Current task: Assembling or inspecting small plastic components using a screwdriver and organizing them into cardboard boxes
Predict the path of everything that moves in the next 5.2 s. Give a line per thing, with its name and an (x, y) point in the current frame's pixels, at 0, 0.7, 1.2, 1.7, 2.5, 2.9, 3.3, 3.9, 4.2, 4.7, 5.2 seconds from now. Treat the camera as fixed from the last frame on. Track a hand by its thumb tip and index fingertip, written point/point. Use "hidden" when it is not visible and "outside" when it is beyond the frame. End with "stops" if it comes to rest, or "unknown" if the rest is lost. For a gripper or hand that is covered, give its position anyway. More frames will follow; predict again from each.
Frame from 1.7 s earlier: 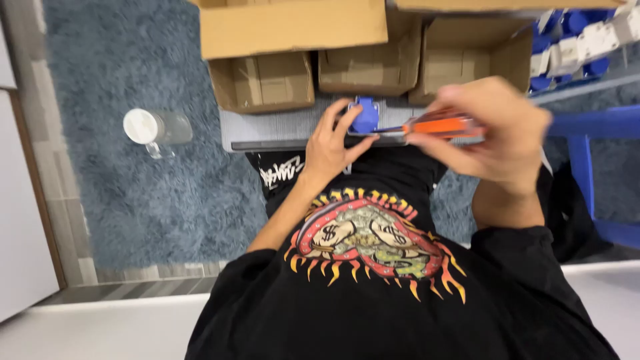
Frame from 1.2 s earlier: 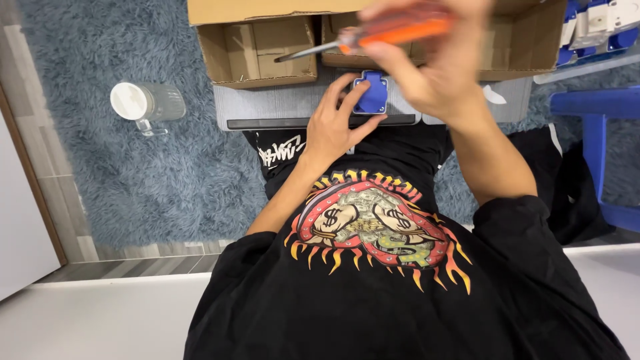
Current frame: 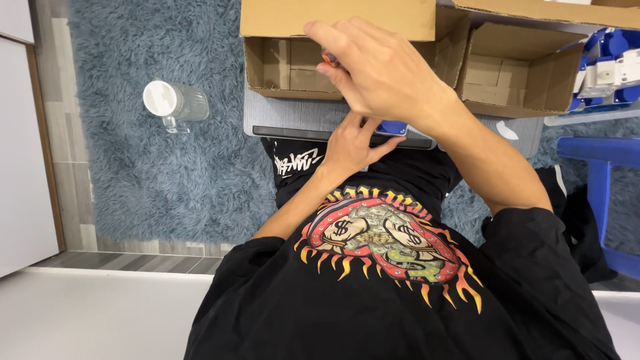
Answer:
orange-handled screwdriver: (329, 58) (438, 51) (493, 103) (493, 116) (484, 126) (490, 133) (508, 135) (524, 121) (512, 120) (508, 127) (501, 139)
small metal screw: hidden (317, 62) (352, 110) (361, 125) (362, 129) (396, 155) (419, 144) (438, 128) stops
left hand: (399, 137)/(387, 118) (376, 149)/(362, 117) (352, 128)/(350, 103) (359, 130)/(358, 123) (360, 132)/(358, 129) (364, 133)/(394, 128) (377, 122)/(406, 117) (405, 141)/(412, 115) stops
right hand: (321, 65)/(310, 34) (456, 50)/(520, 2) (531, 101)/(590, 68) (538, 113)/(590, 86) (511, 133)/(578, 90) (503, 136)/(571, 99) (522, 139)/(586, 106) (531, 125)/(613, 95) (508, 133)/(594, 86) (460, 141)/(566, 86) (491, 151)/(550, 113)

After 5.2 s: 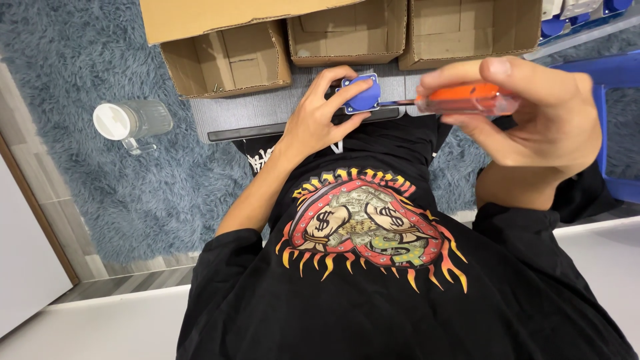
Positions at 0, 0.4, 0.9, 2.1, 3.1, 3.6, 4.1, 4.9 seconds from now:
orange-handled screwdriver: (448, 100) (451, 93) (450, 95) (442, 92) (427, 101) (456, 117) (431, 91) (509, 87)
left hand: (366, 111)/(367, 82) (366, 111)/(367, 82) (367, 111)/(367, 81) (368, 109)/(368, 81) (359, 114)/(360, 86) (359, 114)/(361, 84) (369, 111)/(369, 82) (366, 120)/(365, 97)
right hand: (446, 111)/(490, 61) (409, 118)/(482, 52) (450, 108)/(489, 55) (434, 108)/(476, 53) (407, 109)/(485, 58) (471, 127)/(457, 104) (406, 131)/(492, 72) (461, 90)/(489, 91)

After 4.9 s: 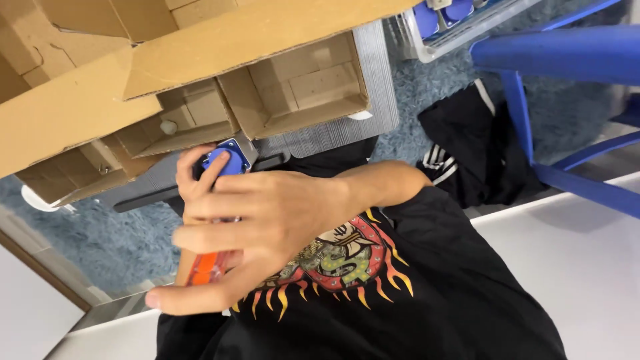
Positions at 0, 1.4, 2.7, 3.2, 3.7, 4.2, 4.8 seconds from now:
orange-handled screwdriver: (208, 262) (400, 134) (297, 125) (279, 125) stops
assembled blue and white socket: (226, 160) (216, 155) (204, 168) (194, 169) (209, 177) (199, 185) (190, 192)
left hand: (249, 169)/(235, 154) (238, 165)/(208, 138) (219, 187)/(181, 152) (208, 190)/(179, 154) (214, 195)/(192, 172) (193, 223)/(197, 152) (182, 219)/(177, 188)
right hand: (183, 257)/(154, 300) (441, 139)/(443, 116) (302, 131)/(313, 125) (251, 182)/(256, 169) (221, 188)/(222, 140) (214, 210)/(201, 183) (229, 187)/(215, 143)

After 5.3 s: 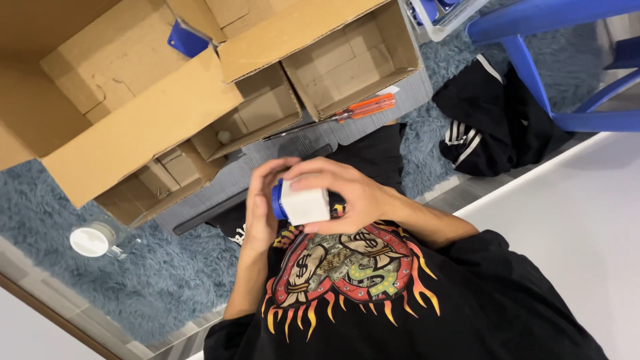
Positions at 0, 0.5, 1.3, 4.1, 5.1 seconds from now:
assembled blue and white socket: (301, 201) (285, 193) (330, 198) (437, 12) (437, 12)
blue socket cover: (187, 39) (187, 39) (187, 39) (177, 33) (128, 196)
left hand: (255, 198)/(283, 160) (270, 213)/(277, 178) (285, 180)/(314, 165) (197, 36)/(184, 30) (179, 155)/(123, 136)
right hand: (308, 232)/(289, 184) (324, 180)/(301, 161) (349, 217)/(320, 206) outside unknown

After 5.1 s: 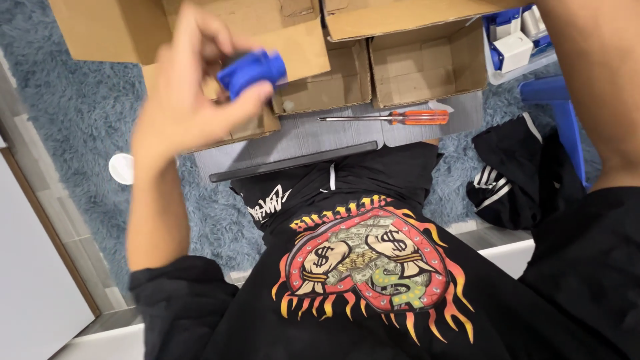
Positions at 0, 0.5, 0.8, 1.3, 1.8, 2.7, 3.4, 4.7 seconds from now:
blue socket cover: (251, 74) (277, 157) (274, 148) (284, 158) (280, 147) (323, 161) (324, 156) (319, 149)
white socket housing: hidden hidden hidden (398, 139) (331, 145) (317, 141) (320, 134) (308, 133)
left hand: (265, 86)/(231, 54) (293, 189)/(281, 124) (287, 175)/(267, 121) (301, 171)/(287, 136) (294, 159)/(269, 130) (330, 180)/(316, 140) (325, 166)/(304, 122) (325, 161)/(301, 124)

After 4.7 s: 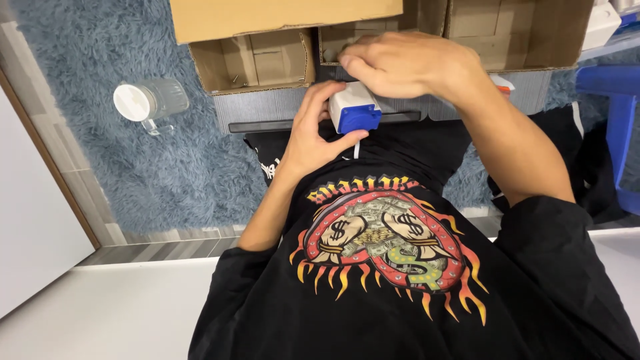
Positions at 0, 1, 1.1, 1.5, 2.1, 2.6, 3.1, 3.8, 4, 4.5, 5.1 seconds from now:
orange-handled screwdriver: (500, 86) (500, 86) (500, 86) (500, 86) (500, 86) (500, 86) (500, 86) (500, 86) (500, 86) (500, 86) (472, 68)
blue socket cover: (358, 119) (364, 115) (363, 115) (369, 112) (371, 126) (353, 125) (357, 125) (383, 134) (378, 133) (384, 134) (358, 105)
white socket housing: (351, 99) (356, 99) (354, 99) (360, 97) (369, 102) (358, 100) (362, 99) (384, 108) (382, 107) (383, 110) (365, 88)
small white plastic plug: (328, 55) hidden hidden hidden (419, 73) (390, 102) (393, 99) (402, 113) (405, 114) (407, 105) (381, 93)
left hand: (365, 135)/(345, 88) (371, 133)/(346, 91) (370, 131)/(347, 90) (375, 129)/(351, 91) (373, 141)/(357, 93) (354, 135)/(344, 89) (358, 141)/(346, 90) (388, 152)/(375, 89) (382, 152)/(370, 90) (388, 149)/(374, 93) (359, 114)/(338, 88)
right hand: (342, 62)/(359, 75) (353, 40)/(343, 34) (356, 23)/(343, 18) (356, 58)/(345, 54) (413, 91)/(412, 82) (391, 111)/(391, 102) (393, 105)/(392, 102) (406, 103)/(395, 116) (402, 129)/(402, 108) (420, 104)/(421, 103) (453, 91)/(471, 73)

